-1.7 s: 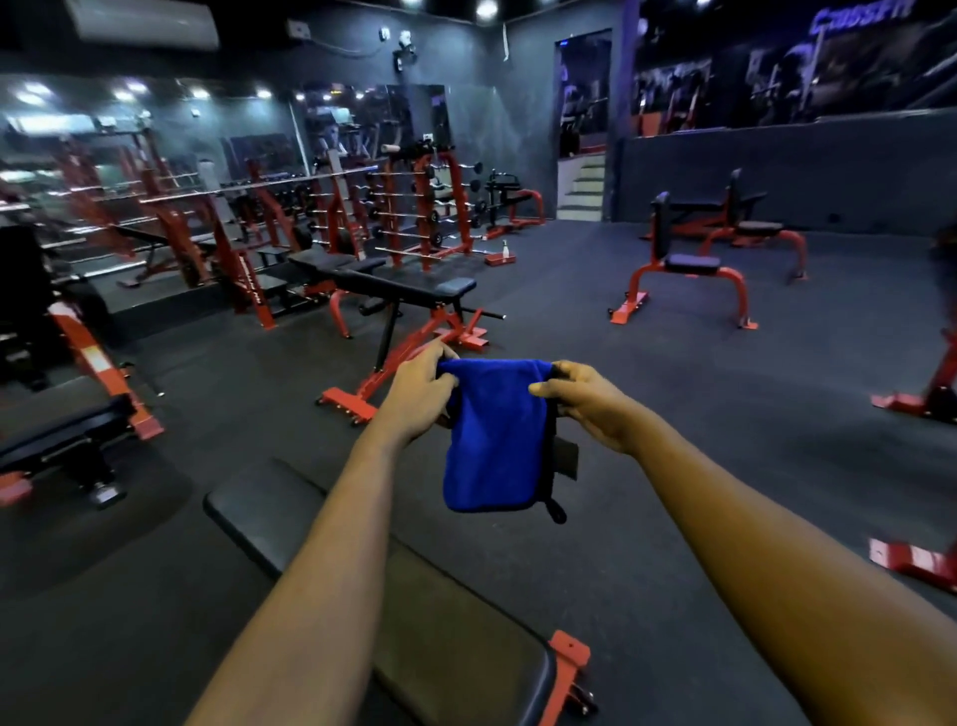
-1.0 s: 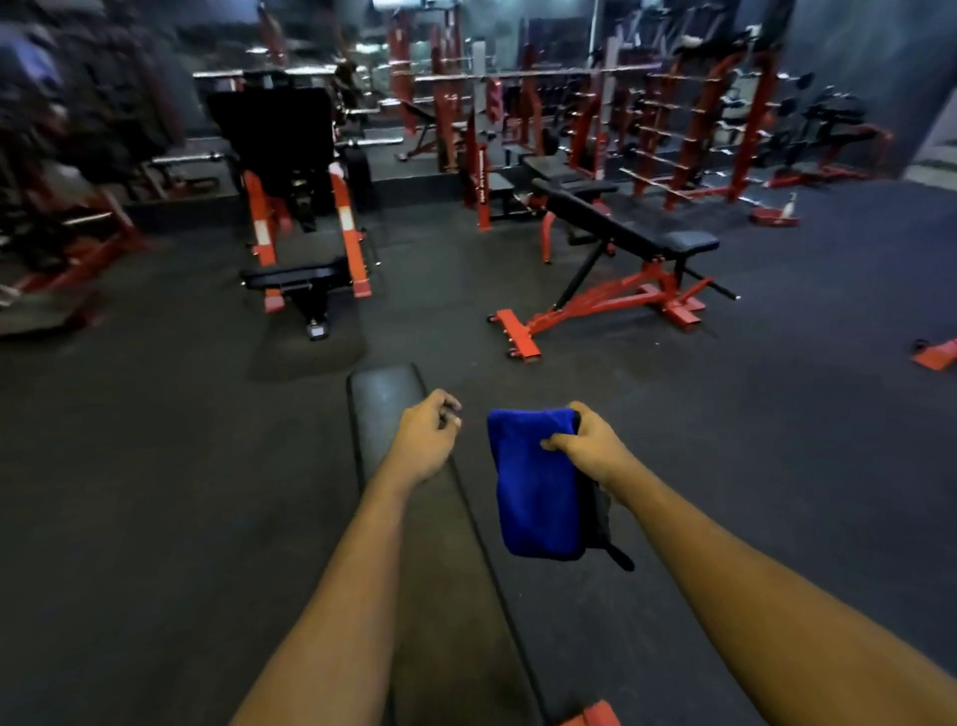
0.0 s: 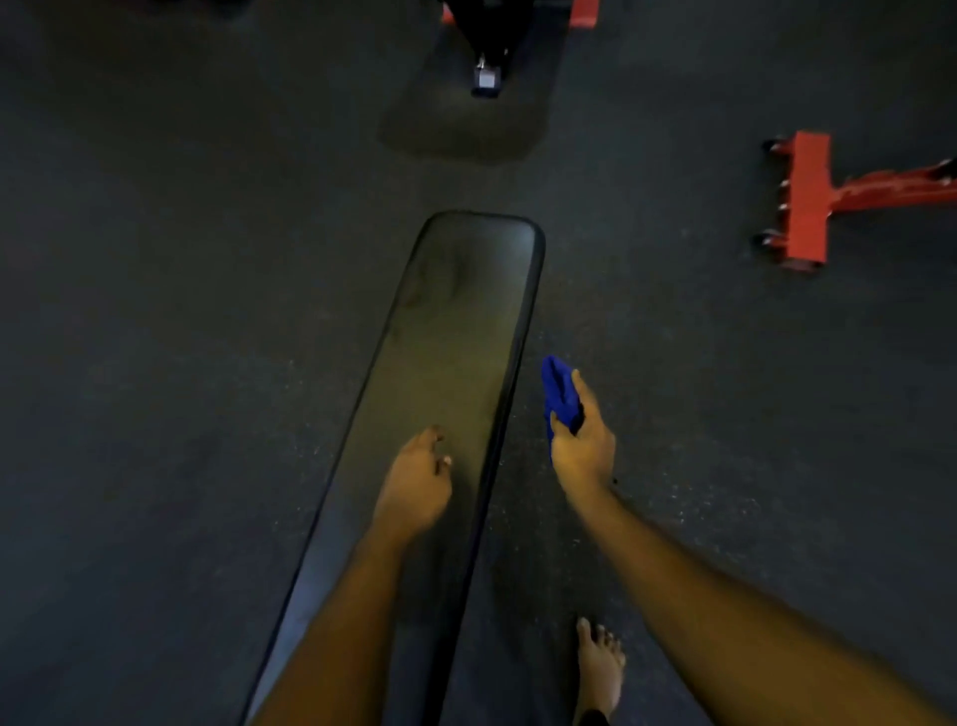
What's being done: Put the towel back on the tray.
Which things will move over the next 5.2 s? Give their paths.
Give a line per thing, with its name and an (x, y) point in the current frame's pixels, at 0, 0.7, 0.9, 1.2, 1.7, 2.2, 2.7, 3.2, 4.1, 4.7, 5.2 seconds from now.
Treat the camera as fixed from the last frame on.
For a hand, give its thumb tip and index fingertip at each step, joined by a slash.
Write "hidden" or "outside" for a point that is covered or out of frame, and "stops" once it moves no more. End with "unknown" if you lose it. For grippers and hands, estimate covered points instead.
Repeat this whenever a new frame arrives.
blue towel: (561, 397) (511, 291) (498, 379) (505, 319) (420, 275) (429, 240) (391, 356) (450, 225) hidden hidden hidden
left hand: (441, 461)/(439, 436) (419, 392)/(419, 368) (405, 381)/(401, 359) (392, 373)/(381, 352) (362, 372)/(367, 375) (359, 382)/(368, 385) (335, 369)/(334, 329) (327, 179)/(326, 148) unknown
right hand: (552, 419)/(578, 374) (504, 314)/(513, 281) (462, 419)/(475, 358) (484, 345)/(490, 295) (386, 311)/(371, 282) (397, 280)/(394, 260) (381, 350)/(386, 346) (489, 159)/(499, 128) unknown

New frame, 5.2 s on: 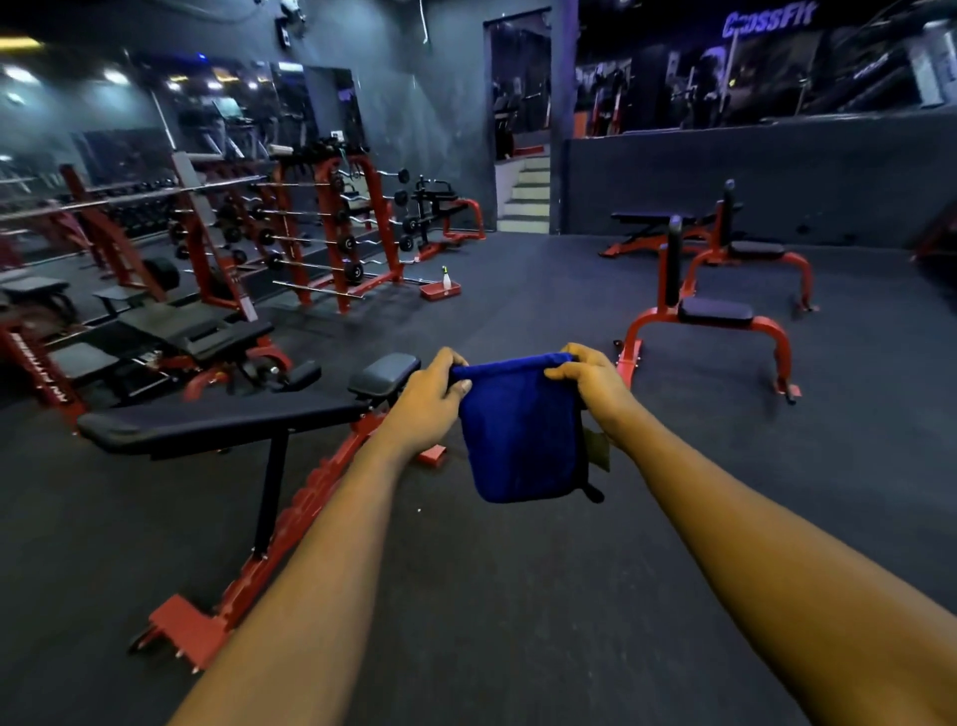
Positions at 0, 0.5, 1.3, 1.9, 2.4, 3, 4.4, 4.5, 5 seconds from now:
blue towel: (522, 428) (484, 308) (489, 239) (482, 217) (467, 206) (436, 199) (426, 215) (427, 219) (428, 258)
left hand: (467, 378)/(469, 380) (452, 278)/(453, 278) (470, 222)/(470, 223) (467, 206)/(468, 205) (453, 199)/(453, 199) (425, 193)/(425, 193) (418, 214)/(419, 214) (419, 217)/(420, 217) (422, 257)/(423, 255)
right hand: (549, 376)/(562, 372) (504, 281)/(510, 274) (498, 222)/(501, 217) (489, 206)/(492, 203) (470, 197)/(471, 194) (441, 192)/(442, 188) (431, 215)/(431, 211) (432, 218)/(432, 215) (433, 259)/(433, 257)

